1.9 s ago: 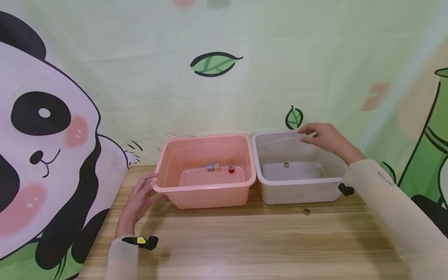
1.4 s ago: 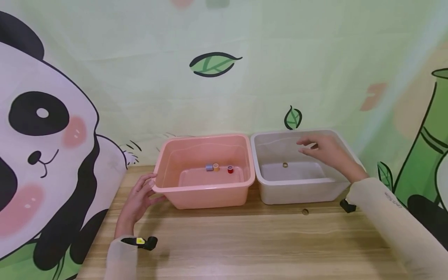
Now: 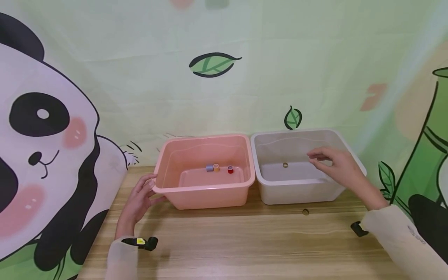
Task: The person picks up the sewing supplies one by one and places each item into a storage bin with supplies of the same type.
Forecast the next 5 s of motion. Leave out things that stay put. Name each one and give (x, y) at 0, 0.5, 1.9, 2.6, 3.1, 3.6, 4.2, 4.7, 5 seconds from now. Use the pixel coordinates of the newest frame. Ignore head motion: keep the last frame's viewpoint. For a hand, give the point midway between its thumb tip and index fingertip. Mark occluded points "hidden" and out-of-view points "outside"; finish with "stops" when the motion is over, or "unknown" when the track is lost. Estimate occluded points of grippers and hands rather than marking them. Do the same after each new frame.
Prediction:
right hand: (300, 157) (302, 159) (306, 185) (309, 197) (305, 200) (302, 203) (300, 204) stops

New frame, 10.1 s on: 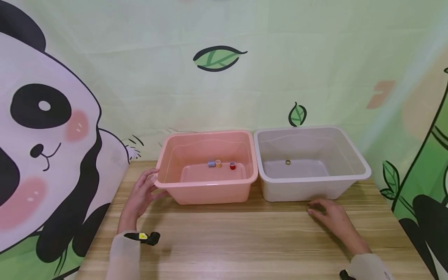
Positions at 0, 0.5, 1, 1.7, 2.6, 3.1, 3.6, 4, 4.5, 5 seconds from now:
gold metal thimble ring: (310, 206) (311, 206) (312, 205) (312, 204) (310, 202) (309, 200) (308, 198) (306, 197) (305, 195) (308, 193)
right hand: (300, 202) (301, 201) (303, 201) (302, 200) (301, 199) (300, 197) (300, 194) (299, 193) (298, 192) (300, 190)

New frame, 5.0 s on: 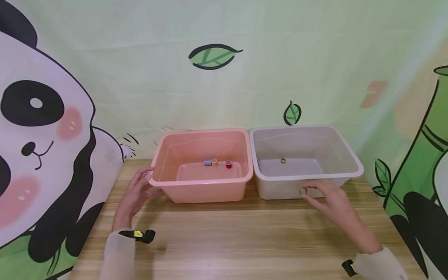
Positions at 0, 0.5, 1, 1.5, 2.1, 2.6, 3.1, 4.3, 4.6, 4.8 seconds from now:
gold metal thimble ring: (302, 191) (307, 188) (309, 183) (310, 182) (311, 178) (309, 177) (309, 174) (310, 166) stops
right hand: (295, 188) (299, 185) (301, 181) (302, 180) (303, 177) (301, 176) (301, 173) (302, 166) stops

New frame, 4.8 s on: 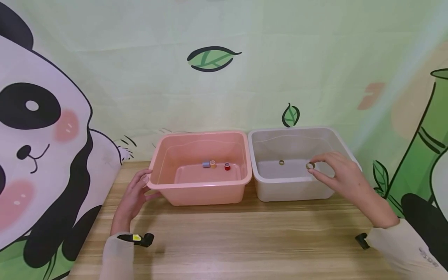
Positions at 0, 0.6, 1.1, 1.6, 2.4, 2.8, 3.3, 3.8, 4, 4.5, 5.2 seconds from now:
gold metal thimble ring: (310, 166) (310, 163) (311, 162) (313, 159) (313, 157) (310, 154) (310, 148) (307, 146) (306, 145) (306, 137) (306, 131)
right hand: (301, 166) (302, 163) (302, 162) (304, 159) (304, 158) (302, 156) (301, 150) (299, 147) (297, 146) (297, 139) (298, 132)

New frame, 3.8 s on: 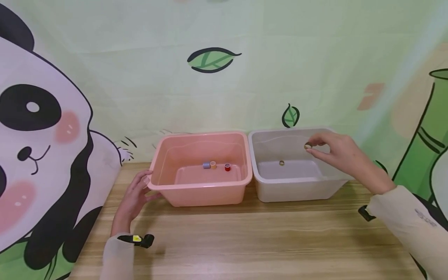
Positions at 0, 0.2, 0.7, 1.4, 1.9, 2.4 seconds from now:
gold metal thimble ring: (307, 146) (306, 145) (306, 138) (306, 131) (307, 128) (304, 128)
right hand: (299, 148) (297, 146) (297, 139) (298, 133) (299, 130) (294, 130)

